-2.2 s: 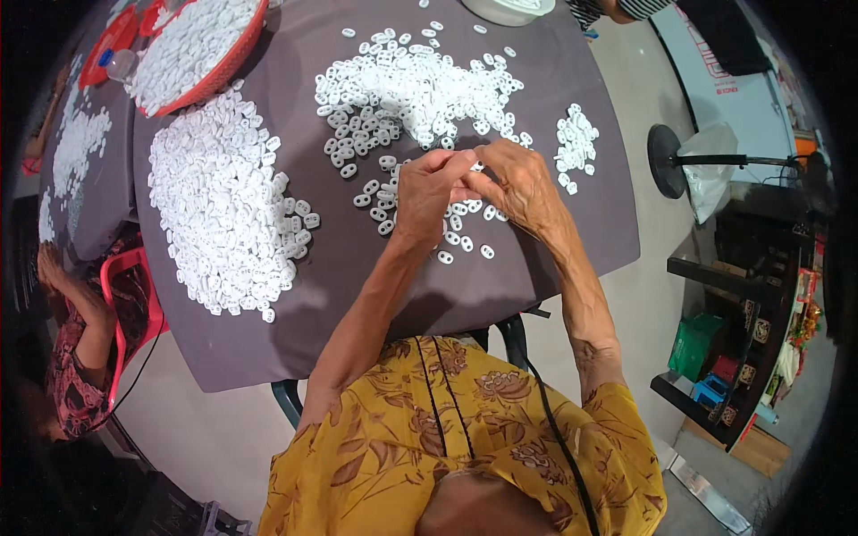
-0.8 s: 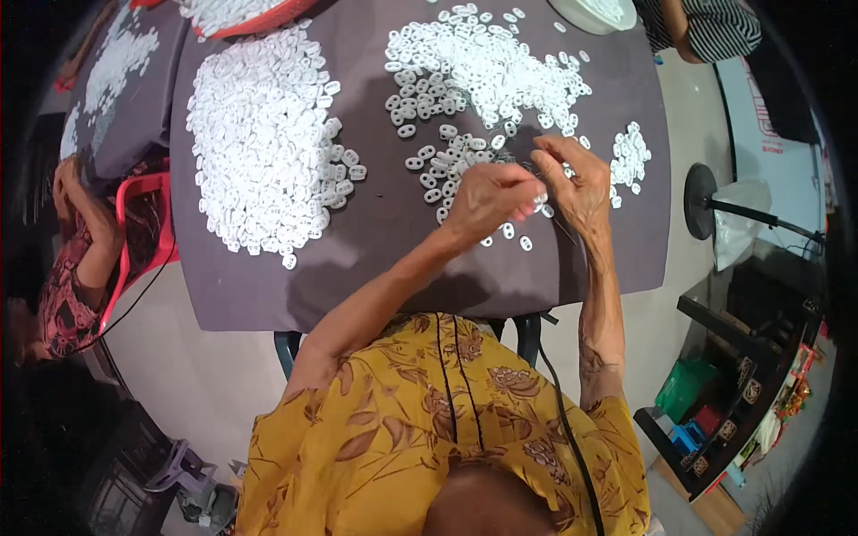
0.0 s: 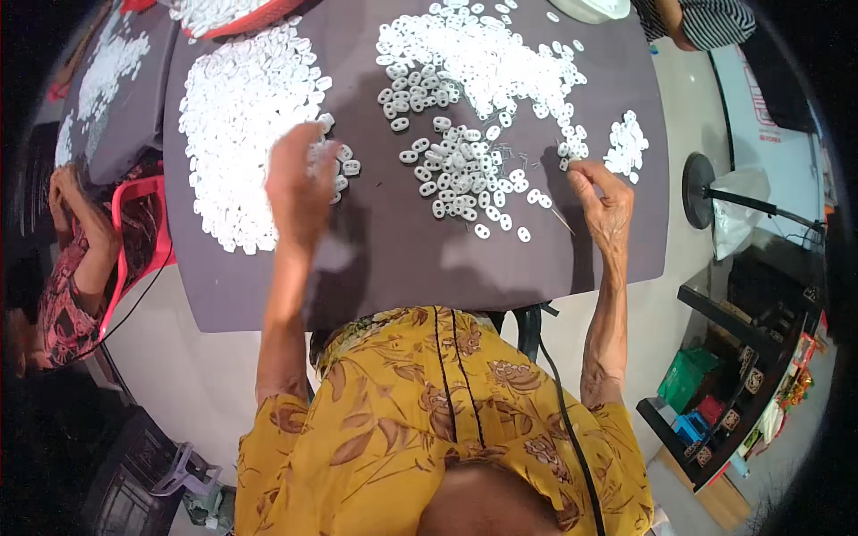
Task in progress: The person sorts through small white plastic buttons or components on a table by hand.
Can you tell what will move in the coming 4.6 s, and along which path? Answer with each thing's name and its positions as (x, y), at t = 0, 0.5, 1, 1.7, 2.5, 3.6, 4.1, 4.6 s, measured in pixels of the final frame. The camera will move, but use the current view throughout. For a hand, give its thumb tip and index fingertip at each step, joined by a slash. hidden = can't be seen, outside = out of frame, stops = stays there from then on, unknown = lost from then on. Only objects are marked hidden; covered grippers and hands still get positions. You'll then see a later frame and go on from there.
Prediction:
bunch of white plastic buttons: (453, 167) (467, 137) (473, 100) (476, 73) hidden hidden hidden hidden
small metal wire spring: hidden hidden hidden hidden hidden (517, 185) (522, 170) (521, 165)
left hand: (342, 153)/(326, 127) (473, 160)/(449, 102) (469, 88)/(427, 40) (503, 117)/(496, 73) (469, 157)/(472, 144) (510, 187)/(510, 196) (489, 152)/(490, 144) (464, 141)/(469, 132)
right hand: (573, 175)/(573, 168) (572, 181)/(573, 175) (581, 166)/(583, 155) (560, 150)/(561, 142) (518, 154)/(516, 147) (524, 189)/(523, 176) (529, 177)/(527, 174) (504, 154)/(501, 151)

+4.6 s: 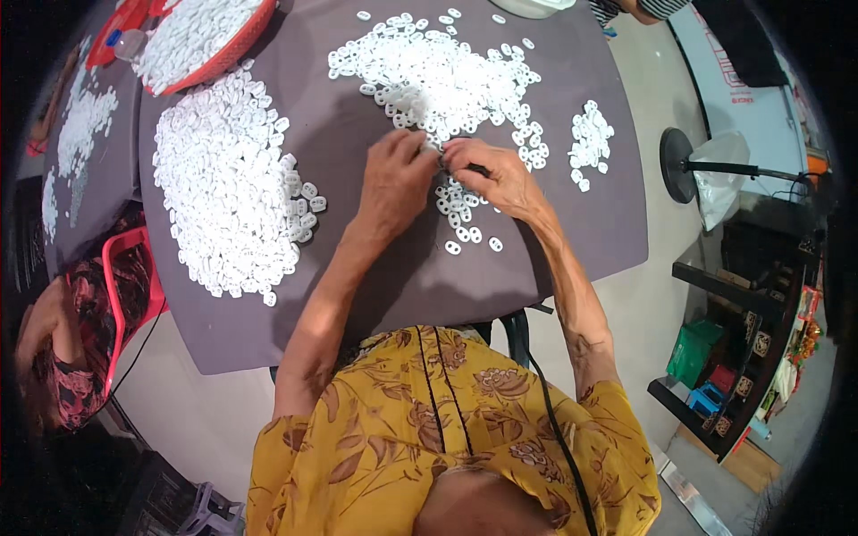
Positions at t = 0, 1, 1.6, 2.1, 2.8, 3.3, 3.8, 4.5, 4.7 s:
small metal wire spring: (483, 174) (481, 165) (501, 147) (510, 149) (513, 151) (515, 148) (514, 153) (512, 161) (506, 153)
white oval plastic button: hidden (453, 146) (491, 144) (499, 147) (503, 151) (501, 147) (505, 154) (506, 164) (499, 156)
left hand: (424, 160)/(427, 150) (450, 150)/(447, 145) (484, 143)/(490, 140) (491, 147)/(498, 145) (498, 154)/(502, 148) (495, 149)/(500, 144) (499, 157)/(501, 149) (503, 165)/(510, 162) (498, 159)/(505, 156)
right hand: (464, 167)/(462, 164) (492, 167)/(490, 170) (511, 152)/(508, 146) (518, 157)/(516, 150) (519, 160)/(518, 152) (524, 158)/(518, 146) (525, 163)/(520, 151) (523, 166)/(517, 161) (516, 158)/(512, 153)

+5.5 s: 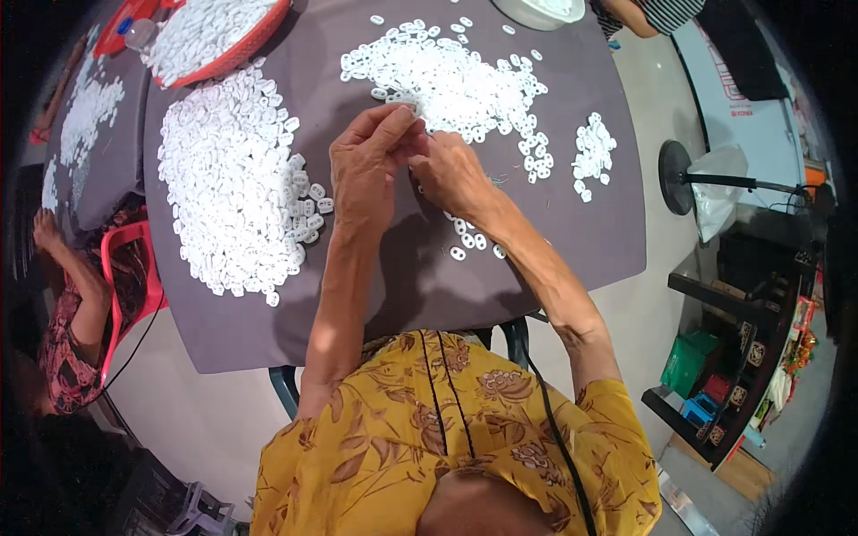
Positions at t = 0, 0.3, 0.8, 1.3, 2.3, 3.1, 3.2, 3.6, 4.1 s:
white oval plastic button: hidden hidden (482, 142) (496, 156) (505, 154) (504, 156) (504, 159) stops
white oval plastic button cover: hidden hidden (513, 152) (515, 155) (537, 151) (526, 154) (526, 151) (521, 162) (526, 148)
left hand: (400, 114)/(406, 109) (426, 121)/(433, 117) (474, 142)/(480, 139) (489, 150)/(491, 144) (505, 157)/(508, 147) (505, 157)/(507, 147) (507, 158)/(509, 148) stops
right hand: (417, 167)/(417, 164) (447, 161)/(442, 151) (520, 157)/(514, 139) (517, 165)/(516, 140) (548, 152)/(535, 134) (531, 158)/(529, 144) (534, 155)/(532, 144) (532, 168)/(529, 155) (538, 154)/(534, 142)

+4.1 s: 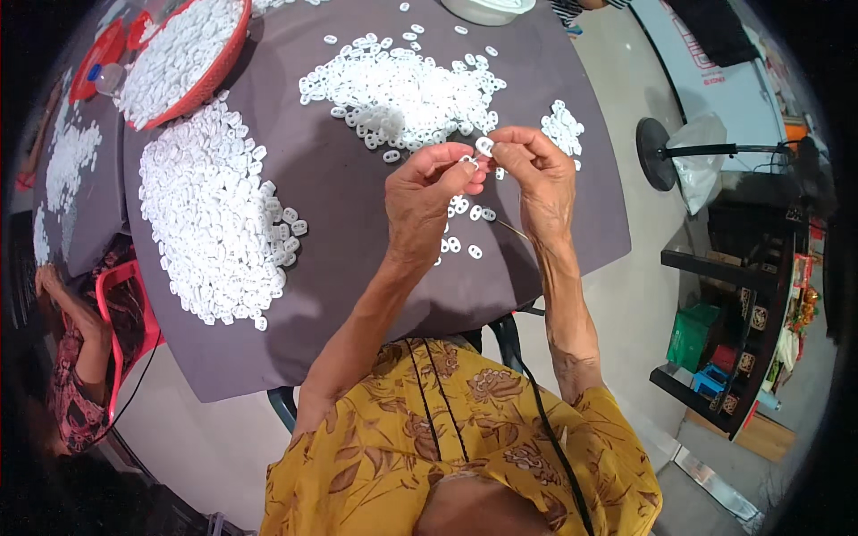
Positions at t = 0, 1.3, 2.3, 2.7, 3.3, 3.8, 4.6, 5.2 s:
white oval plastic button: (468, 162) (466, 158) (469, 170) (468, 175) (469, 177) (468, 181) (469, 183) (471, 192)
white oval plastic button cover: (485, 146) (468, 154) (470, 168) (469, 174) (471, 176) (469, 181) (469, 183) (471, 192)
left hand: (469, 164)/(472, 153) (467, 166)/(463, 149) (456, 154)/(469, 164) (463, 159)/(472, 172) (463, 161)/(473, 177) (461, 165)/(468, 181) (459, 170)/(468, 183) (463, 178)/(471, 189)
right hand: (497, 150)/(493, 139) (480, 157)/(478, 151) (465, 183)/(470, 153) (462, 188)/(468, 156) (461, 189)/(472, 167) (458, 193)/(472, 173) (459, 195)/(479, 182) (462, 199)/(482, 189)

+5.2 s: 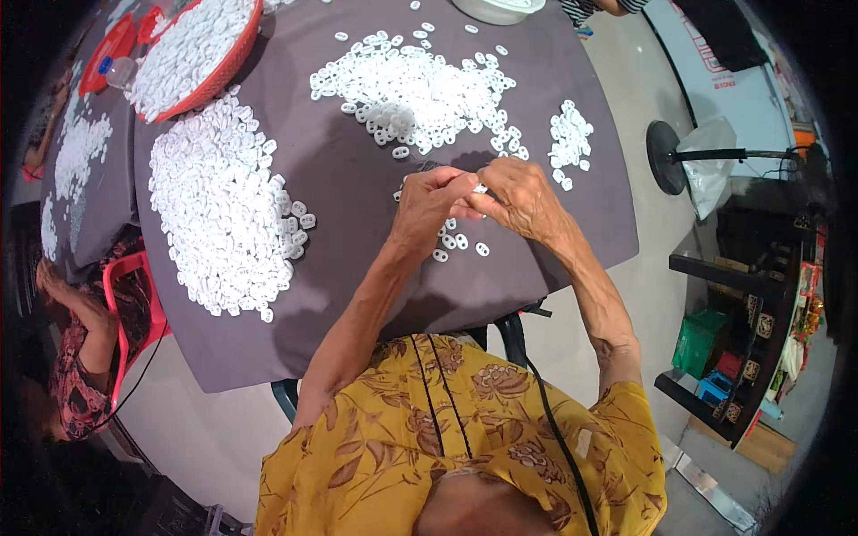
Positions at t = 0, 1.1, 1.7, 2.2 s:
white oval plastic button: (480, 189) (418, 164) (268, 185) hidden
white oval plastic button cover: (480, 189) (418, 164) (268, 185) hidden
left hand: (472, 175)/(480, 186) (397, 159)/(408, 163) (268, 194)/(261, 189) (435, 227)/(440, 226)
right hand: (471, 196)/(491, 186) (467, 191)/(469, 172) (413, 156)/(417, 156) (455, 225)/(443, 215)

